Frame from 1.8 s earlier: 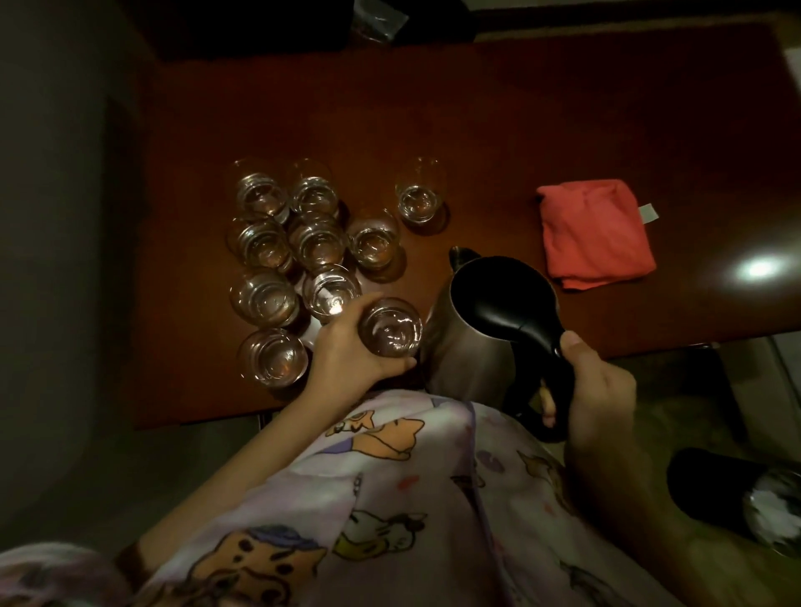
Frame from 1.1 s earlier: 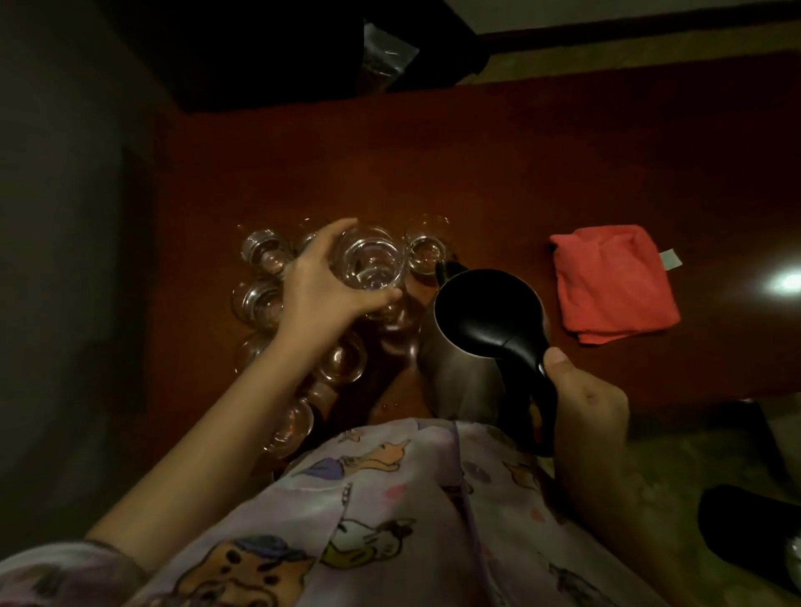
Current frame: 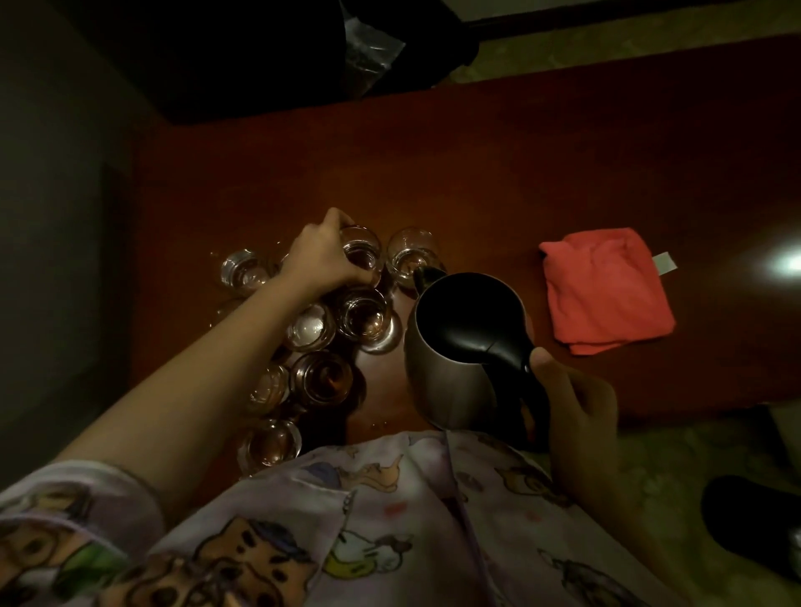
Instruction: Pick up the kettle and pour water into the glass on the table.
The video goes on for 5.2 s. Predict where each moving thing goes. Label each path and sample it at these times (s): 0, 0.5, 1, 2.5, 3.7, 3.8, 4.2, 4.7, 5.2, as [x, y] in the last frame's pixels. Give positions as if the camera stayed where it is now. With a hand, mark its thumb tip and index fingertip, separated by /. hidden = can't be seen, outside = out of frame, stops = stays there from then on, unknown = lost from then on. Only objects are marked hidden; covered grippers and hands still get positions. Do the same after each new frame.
steel kettle with black lid and handle: [471, 350] [467, 350] [474, 351] [518, 488] [480, 537] [481, 542] [487, 554] [487, 553] [496, 559]
clear drinking glass: [358, 253] [359, 257] hidden [354, 307] stops
clear drinking glass: [412, 255] [412, 255] [413, 257] [425, 371] [396, 417] [398, 419] [406, 424] [413, 427] [417, 426]
left hand: [377, 281]/[350, 224] [382, 279]/[350, 229] [417, 290]/[404, 222] [438, 421]/[423, 349] [410, 465]/[393, 397] [413, 468]/[396, 401] [422, 478]/[406, 414] [437, 478]/[416, 410] [439, 475]/[415, 409]
right hand: [540, 353]/[546, 419] [534, 351]/[546, 419] [539, 355]/[558, 420] [561, 497]/[593, 561] [466, 520]/[534, 565] [463, 519]/[536, 571] [457, 525]/[537, 585] [456, 514]/[526, 570] [458, 511]/[525, 564]

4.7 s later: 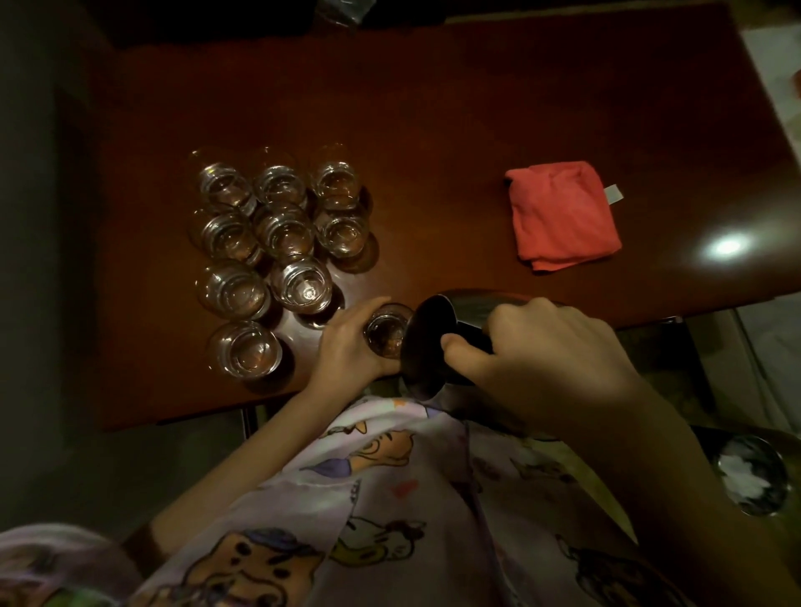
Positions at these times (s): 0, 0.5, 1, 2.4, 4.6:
steel kettle with black lid and handle: [463, 353] [471, 354] [472, 358] [482, 356] [509, 170]
clear drinking glass: [389, 330] [392, 332] [394, 332] [390, 325] [405, 162]
left hand: [414, 358]/[393, 303] [415, 361]/[392, 304] [420, 359]/[395, 306] [414, 356]/[393, 300] [415, 191]/[392, 135]
right hand: [435, 326]/[496, 359] [438, 321]/[495, 352] [437, 322]/[501, 359] [446, 324]/[507, 358] [564, 192]/[550, 237]

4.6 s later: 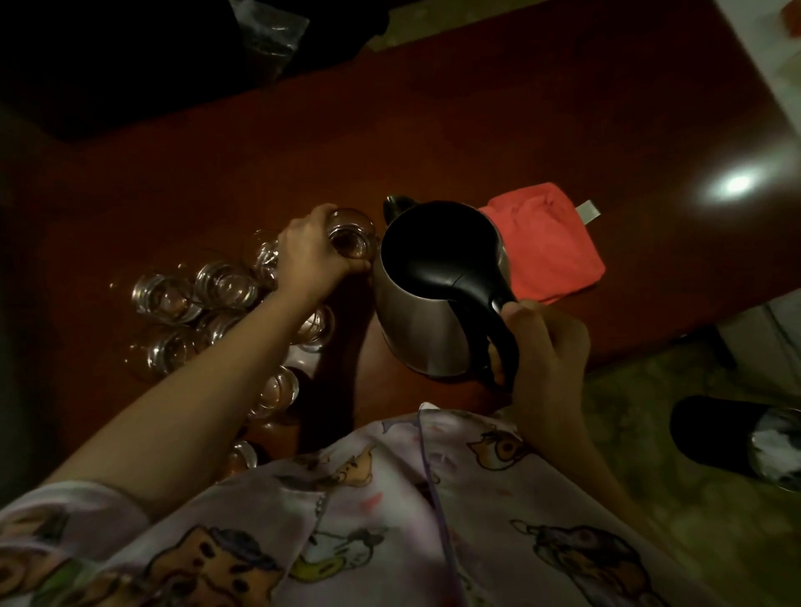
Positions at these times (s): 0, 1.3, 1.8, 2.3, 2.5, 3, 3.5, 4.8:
steel kettle with black lid and handle: [443, 283] [389, 358] [387, 370] [393, 399] [391, 423] [394, 456] [390, 457] [421, 470]
clear drinking glass: [313, 325] [300, 320] [305, 325] [309, 349] [311, 358] [324, 376] [327, 371] [344, 379]
left hand: [367, 265]/[332, 207] [323, 326]/[268, 284] [322, 342]/[283, 293] [344, 370]/[300, 318] [344, 377]/[308, 328] [362, 405]/[319, 343] [359, 392]/[325, 340] [371, 419]/[337, 351]
right hand: [508, 306]/[502, 355] [449, 365]/[459, 408] [436, 375]/[462, 412] [434, 407]/[466, 438] [427, 434]/[469, 452] [377, 430]/[456, 454] [359, 430]/[434, 461] [369, 398]/[458, 436]

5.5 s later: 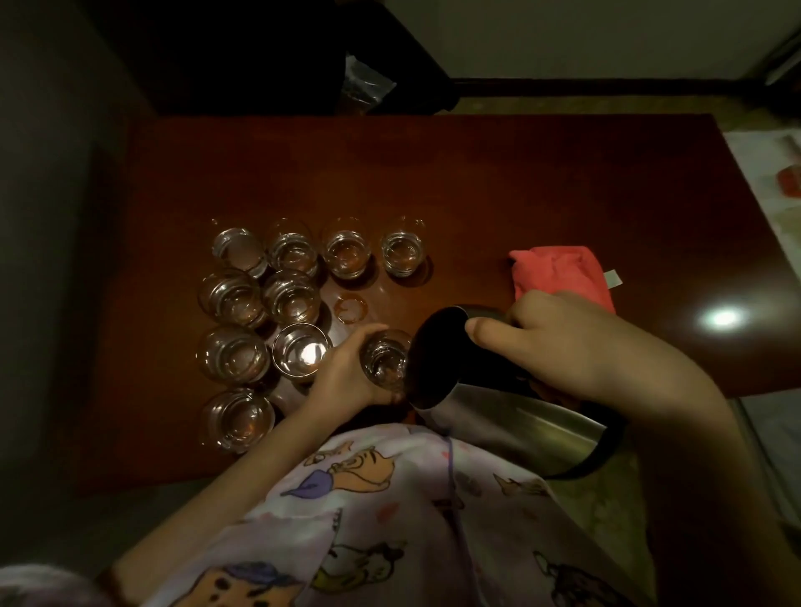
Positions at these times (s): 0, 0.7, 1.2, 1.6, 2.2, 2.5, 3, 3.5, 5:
right hand: [459, 319]/[523, 363] [506, 306]/[495, 302] [471, 307]/[498, 343] [454, 344]/[525, 367] [470, 326]/[531, 366] [469, 325]/[530, 366] [459, 312]/[480, 378] [456, 322]/[521, 360] [445, 323]/[507, 353]

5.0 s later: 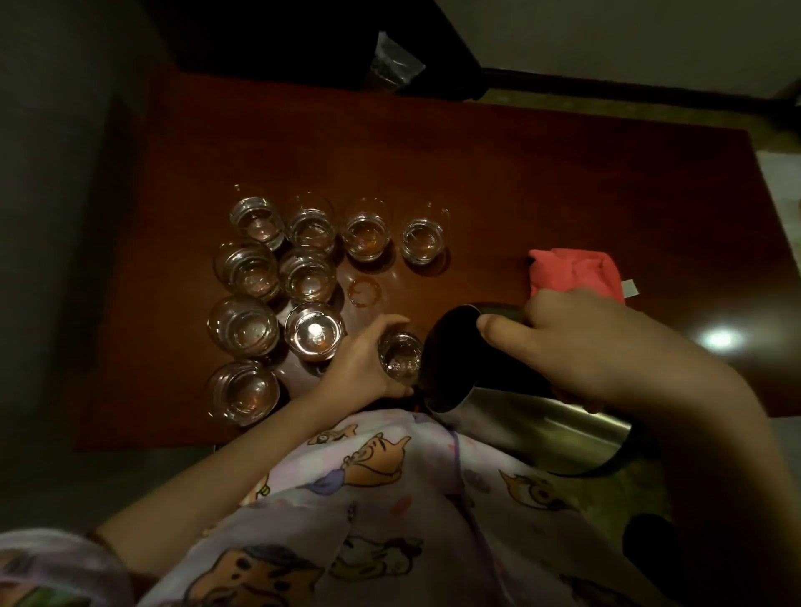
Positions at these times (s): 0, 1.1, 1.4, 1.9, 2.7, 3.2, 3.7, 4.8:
steel kettle with black lid and handle: [516, 387] [509, 381] [510, 380] [515, 373] [509, 364] [504, 368] stops
right hand: [470, 316]/[533, 354] [461, 294]/[511, 358] [450, 312]/[532, 339] [447, 304]/[511, 351] [436, 299]/[511, 325] [426, 296]/[493, 328] stops

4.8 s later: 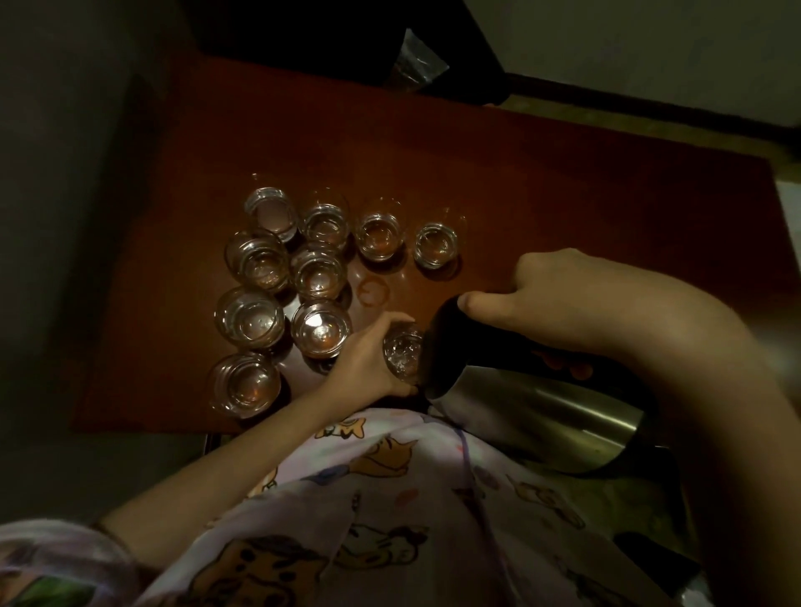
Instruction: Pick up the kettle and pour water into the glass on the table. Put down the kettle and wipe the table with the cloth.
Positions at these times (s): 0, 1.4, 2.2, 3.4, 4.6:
steel kettle with black lid and handle: [528, 379] [532, 384] [534, 385] [520, 356] [558, 256]
clear drinking glass: [404, 350] [408, 348] [408, 348] [412, 330] [415, 275]
left hand: [418, 391]/[412, 323] [423, 391]/[415, 321] [421, 391]/[414, 321] [425, 371]/[415, 304] [438, 304]/[407, 241]
right hand: [450, 298]/[521, 339] [452, 301]/[525, 336] [449, 304]/[524, 335] [534, 296]/[598, 359] [614, 269]/[592, 313]

